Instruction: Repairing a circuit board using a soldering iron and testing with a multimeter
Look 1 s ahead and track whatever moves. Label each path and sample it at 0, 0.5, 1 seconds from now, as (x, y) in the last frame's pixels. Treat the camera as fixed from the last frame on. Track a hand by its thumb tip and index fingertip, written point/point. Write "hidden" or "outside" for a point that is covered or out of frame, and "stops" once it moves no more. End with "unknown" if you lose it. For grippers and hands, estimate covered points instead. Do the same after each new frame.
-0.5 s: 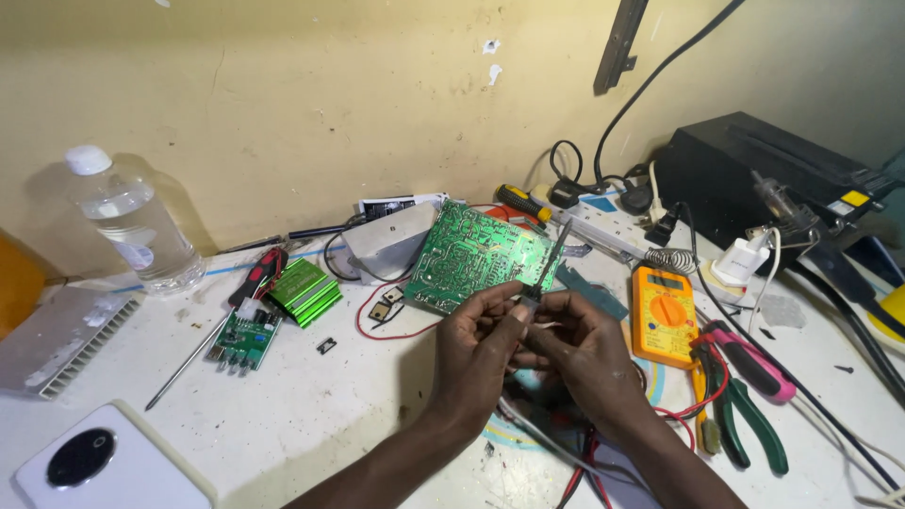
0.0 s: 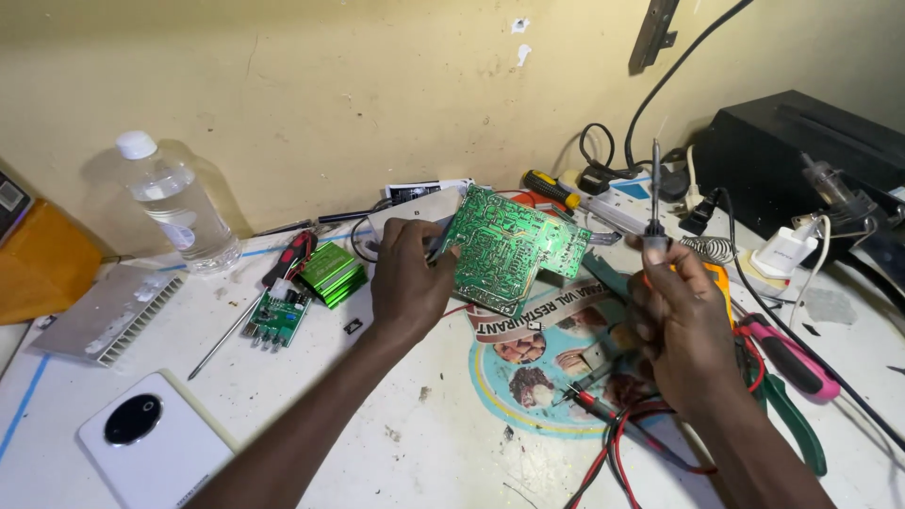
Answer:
soldering iron: (655, 243) (658, 267) (682, 257)
large green circuit board: (509, 249) (511, 247) (590, 251)
left hand: (453, 252)/(442, 238) (472, 253)/(452, 233) (511, 274)/(545, 265)
right hand: (649, 248)/(637, 252) (610, 262)/(617, 317) (702, 231)/(624, 255)

